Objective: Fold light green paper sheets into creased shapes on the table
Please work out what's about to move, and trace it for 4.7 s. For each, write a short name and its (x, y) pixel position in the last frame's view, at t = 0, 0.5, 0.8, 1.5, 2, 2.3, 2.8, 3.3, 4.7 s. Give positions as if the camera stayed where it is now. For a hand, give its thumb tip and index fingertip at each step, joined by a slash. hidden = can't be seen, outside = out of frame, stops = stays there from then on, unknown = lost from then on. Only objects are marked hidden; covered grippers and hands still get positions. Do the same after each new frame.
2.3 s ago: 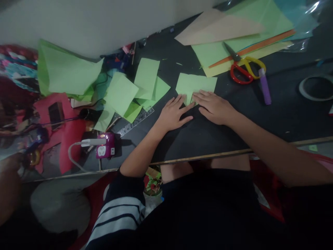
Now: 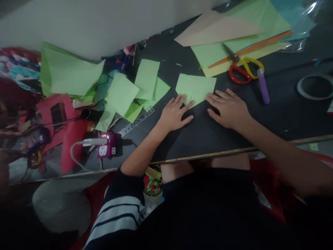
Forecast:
left hand: (192, 116)/(194, 102) (192, 116)/(194, 102) (192, 116)/(193, 101) (191, 117)/(193, 102) (192, 117)/(192, 101) (191, 110)/(190, 97) (192, 108)/(191, 98) (190, 109)/(192, 99) (193, 117)/(195, 101)
right hand: (208, 109)/(201, 96) (205, 111)/(196, 97) (199, 114)/(190, 100) (195, 114)/(191, 100) (195, 112)/(190, 99) (195, 112)/(190, 98) (198, 107)/(189, 99) (198, 105)/(188, 96) (197, 110)/(187, 95)

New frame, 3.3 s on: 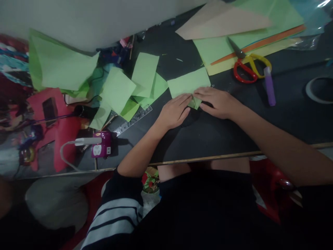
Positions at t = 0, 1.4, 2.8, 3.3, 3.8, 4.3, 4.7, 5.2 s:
left hand: (190, 108)/(192, 98) (193, 117)/(196, 100) (194, 117)/(197, 100) (195, 117)/(197, 100) (195, 117)/(197, 100) (194, 115)/(195, 98) (193, 115)/(195, 104) (194, 116)/(194, 106)

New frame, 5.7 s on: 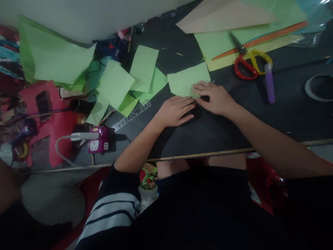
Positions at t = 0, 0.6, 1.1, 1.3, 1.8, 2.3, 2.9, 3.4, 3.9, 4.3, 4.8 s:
left hand: (193, 115)/(195, 107) (192, 111)/(195, 104) (192, 106)/(192, 95) (192, 108)/(191, 95) (191, 107)/(190, 94) (191, 107)/(191, 94) (191, 107)/(192, 94) (191, 107)/(191, 94) (192, 107)/(192, 94) (194, 111)/(191, 94) (195, 117)/(188, 98)

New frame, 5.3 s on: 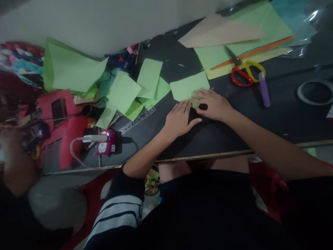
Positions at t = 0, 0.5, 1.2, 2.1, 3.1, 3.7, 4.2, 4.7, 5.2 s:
left hand: (202, 119)/(190, 103) (196, 112)/(178, 100) (204, 120)/(198, 107) (206, 121)/(199, 106) (206, 123)/(199, 106) (205, 123)/(198, 107) (203, 125)/(193, 109) stops
right hand: (194, 108)/(187, 99) (194, 108)/(187, 99) (207, 103)/(192, 95) (206, 96)/(203, 88) (206, 92)/(212, 63) (208, 87)/(211, 64) (192, 105)/(191, 76) (199, 95)/(202, 68) (197, 96)/(200, 68)

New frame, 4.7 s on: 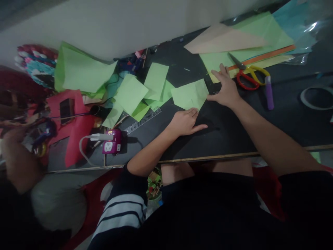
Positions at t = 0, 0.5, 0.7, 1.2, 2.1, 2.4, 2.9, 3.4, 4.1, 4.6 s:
left hand: (208, 127)/(197, 112) (207, 127)/(197, 111) (208, 128)/(197, 112) (208, 127)/(198, 110) (208, 127)/(197, 112) (207, 127)/(197, 113) (189, 108)/(189, 101) (189, 108)/(192, 102) (189, 109)/(191, 106) (191, 108)/(191, 103)
right hand: (203, 98)/(206, 72) (201, 99)/(204, 72) (195, 110)/(194, 78) (196, 108)/(196, 77) (201, 99)/(204, 73) (208, 91)/(210, 71) (197, 106)/(188, 99) (196, 106)/(189, 99) (195, 108)/(187, 100) (195, 109)/(188, 101)

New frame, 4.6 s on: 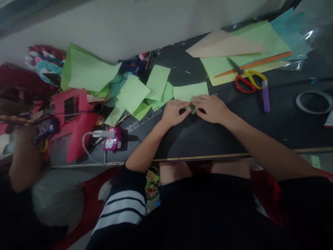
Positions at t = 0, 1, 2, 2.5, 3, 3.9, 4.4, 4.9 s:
folded light green paper sheet: (191, 94) (195, 104) (203, 99) (211, 95) (209, 79) (193, 63) (193, 84) hidden
left hand: (190, 109)/(191, 105) (196, 100)/(195, 101) (197, 102)/(193, 108) (205, 94)/(193, 113) (201, 94)/(191, 109) (191, 92)/(185, 108) (214, 92)/(204, 104) unknown
right hand: (195, 110)/(188, 103) (195, 102)/(191, 102) (201, 104)/(197, 105) unknown

